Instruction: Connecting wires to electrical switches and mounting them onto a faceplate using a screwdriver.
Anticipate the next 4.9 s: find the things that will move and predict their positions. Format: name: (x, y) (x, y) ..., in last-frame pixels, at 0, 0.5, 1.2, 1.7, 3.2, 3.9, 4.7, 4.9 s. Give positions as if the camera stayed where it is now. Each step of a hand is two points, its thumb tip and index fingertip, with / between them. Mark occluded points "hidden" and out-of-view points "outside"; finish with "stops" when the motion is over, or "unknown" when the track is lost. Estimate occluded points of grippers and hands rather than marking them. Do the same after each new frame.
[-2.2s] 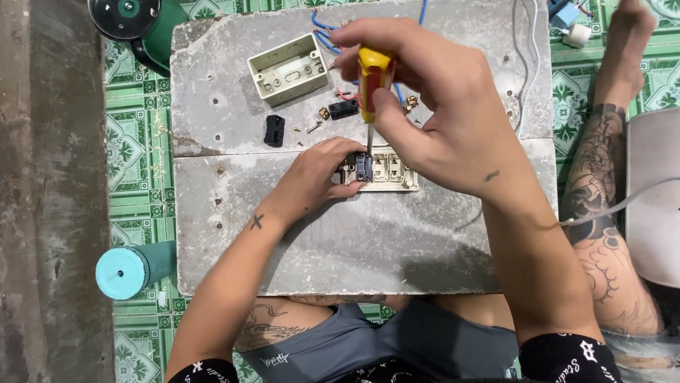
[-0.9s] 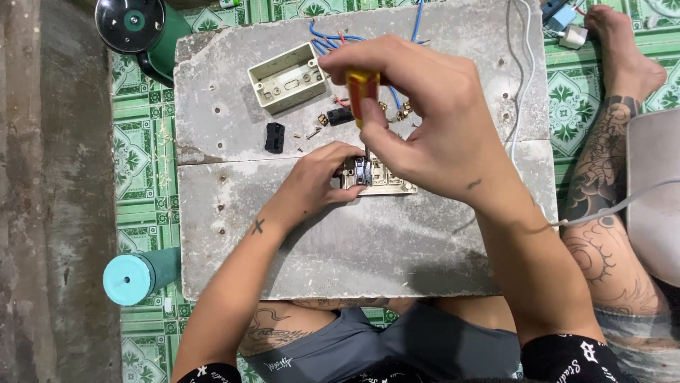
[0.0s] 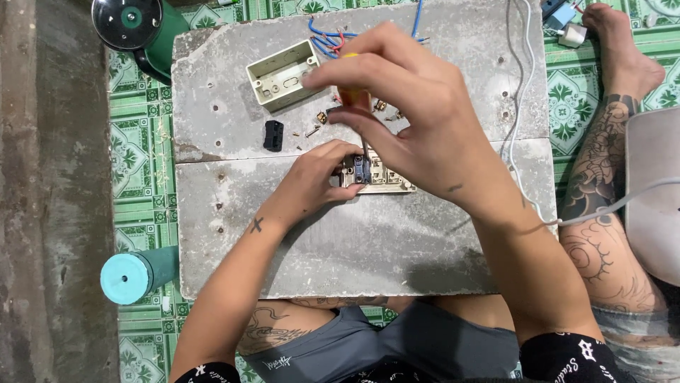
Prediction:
yellow and red screwdriver: (356, 98) (431, 60) (459, 101) (458, 104) (460, 98) stops
right hand: (325, 103)/(311, 83) (434, 26)/outside (471, 103)/(477, 93) (464, 113)/(463, 96) (435, 126)/(429, 115) (399, 134)/(402, 130) (364, 76)/(364, 80) (374, 81)/(374, 76)

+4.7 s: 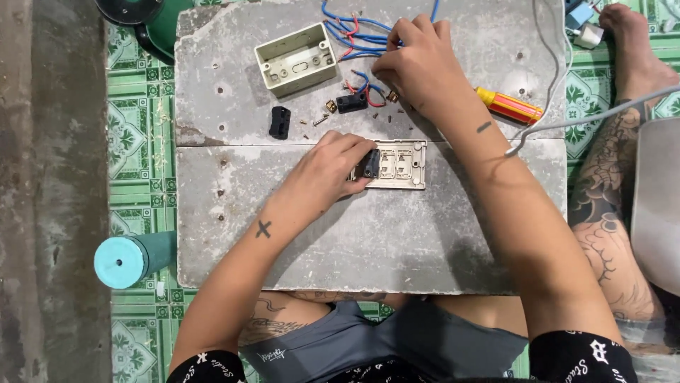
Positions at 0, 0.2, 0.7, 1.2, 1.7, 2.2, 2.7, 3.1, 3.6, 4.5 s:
cream faceplate with black switch: (388, 164) (389, 164) (385, 167) (385, 168) (390, 161) (388, 161) (391, 160) (397, 160) (401, 161) (418, 163)
left hand: (366, 184)/(372, 148) (367, 186)/(372, 148) (368, 180)/(377, 144) (374, 178)/(385, 144) (380, 172)/(390, 138) (380, 174)/(389, 138) (381, 175)/(389, 139) (380, 174)/(388, 140) (380, 174)/(390, 139) (380, 179)/(380, 158)
right hand: (377, 66)/(377, 70) (388, 71)/(388, 66) (394, 164)/(390, 164) (393, 171)/(386, 169) (396, 170)/(391, 169) (394, 172)/(394, 170) (395, 172)/(394, 174) (409, 162)/(400, 160) (496, 116)/(499, 93) (389, 160)/(382, 124)

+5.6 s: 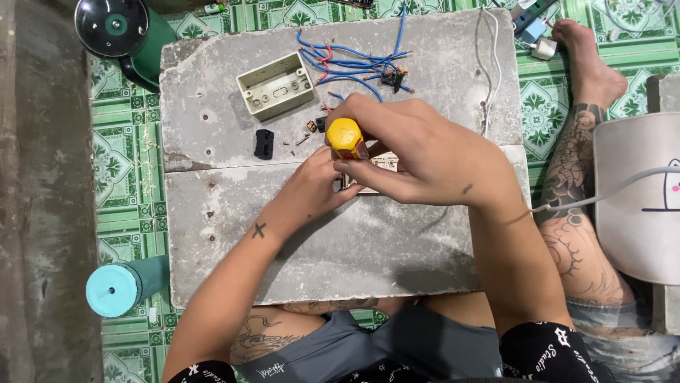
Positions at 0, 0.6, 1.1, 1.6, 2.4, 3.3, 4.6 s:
yellow and red screwdriver: (346, 138) (355, 129) (353, 122) (353, 122) (361, 117) (361, 118) (350, 144)
right hand: (341, 163)/(335, 138) (343, 157)/(340, 131) (342, 148)/(340, 128) (342, 148)/(342, 127) (342, 152)/(350, 103) (339, 143)/(337, 97) (336, 169)/(315, 123)

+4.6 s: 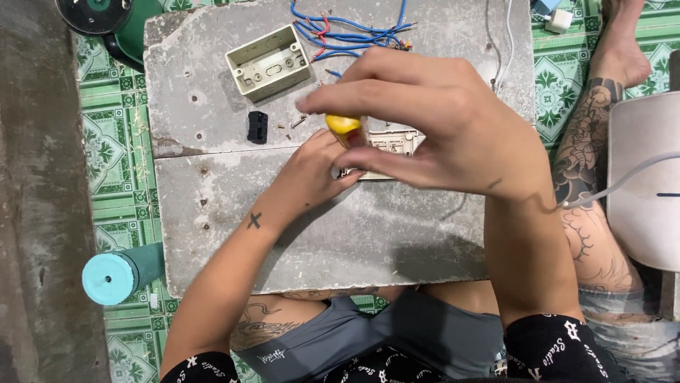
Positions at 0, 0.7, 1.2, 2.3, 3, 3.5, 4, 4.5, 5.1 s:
yellow and red screwdriver: (346, 128) (335, 137) (338, 147) (339, 157) (342, 163) (352, 146) (360, 162) (365, 157) (366, 156)
cream faceplate with black switch: (380, 146) (382, 152) (381, 151) (384, 160) (378, 161) (392, 165) (382, 159) (382, 153) (383, 150)
left hand: (362, 176)/(362, 157) (360, 173)/(355, 149) (359, 176)/(354, 164) (356, 173)/(355, 156) (361, 167)/(353, 146) (363, 177)/(358, 123) (364, 174)/(358, 124) (365, 175)/(361, 135) (360, 175)/(358, 138)
right hand: (331, 156)/(306, 104) (337, 145)/(296, 116) (322, 180)/(297, 130) (330, 175)/(296, 136) (331, 194)/(297, 152) (351, 169)/(308, 151) (353, 186)/(313, 154) (363, 170)/(325, 153) (379, 161)/(325, 144)

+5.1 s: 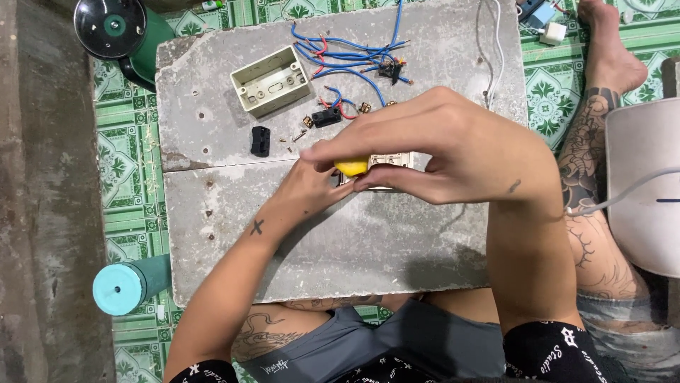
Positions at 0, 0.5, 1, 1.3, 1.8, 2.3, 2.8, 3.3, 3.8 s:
yellow and red screwdriver: (352, 166) (360, 166) (362, 159) (365, 161) (362, 163) (363, 163) (374, 146) (407, 113) (482, 36)
cream faceplate with black switch: (380, 162) (385, 161) (386, 159) (388, 158) (387, 160) (385, 165) (381, 176) (379, 167) (377, 170)
left hand: (359, 185)/(356, 150) (364, 183)/(357, 165) (365, 183)/(360, 163) (366, 186)/(361, 165) (367, 184)/(363, 157) (365, 182)/(361, 159) (364, 184)/(364, 148) (368, 186)/(369, 148) (365, 188)/(367, 154)
right hand: (364, 171)/(314, 156) (356, 196)/(333, 160) (355, 189)/(337, 151) (356, 196)/(345, 152) (353, 196)/(338, 161) (358, 194)/(328, 152) (355, 182)/(357, 139) (401, 124)/(399, 80) (504, 40)/(543, 23)

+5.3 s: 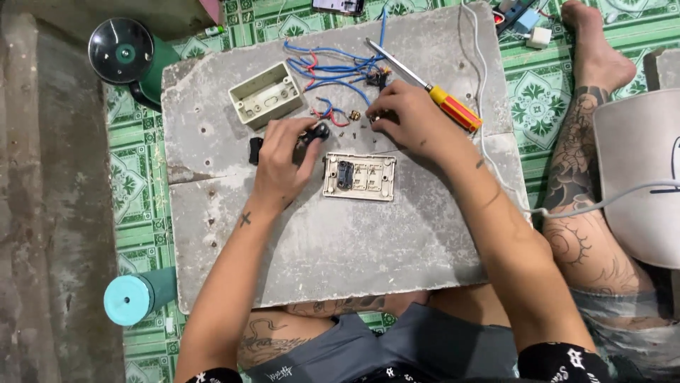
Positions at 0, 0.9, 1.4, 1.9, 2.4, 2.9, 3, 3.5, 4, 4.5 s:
black switch module: (314, 133) (316, 111) (333, 112) (339, 118) (345, 126) (347, 130) (345, 130) (346, 133) (339, 126) (345, 132)
small brass terminal: (375, 116) (367, 111) (370, 113) (374, 114) (374, 120) (373, 119) (371, 119) (359, 126) hidden hidden
left hand: (320, 136)/(319, 119) (297, 112)/(318, 93) (325, 123)/(338, 110) (333, 129)/(340, 119) (346, 140)/(344, 122) (351, 154)/(342, 134) (353, 155)/(341, 138) (357, 149)/(346, 115) (349, 143)/(337, 104) (353, 146)/(348, 112)
right hand: (372, 128)/(371, 114) (363, 119)/(361, 106) (375, 116)/(369, 99) (373, 123)/(374, 104) (370, 132)/(379, 111) (375, 127)/(379, 108) (372, 128)/(375, 107) (358, 135)/(361, 117) (372, 112)/(373, 109) (356, 125)/(357, 123)

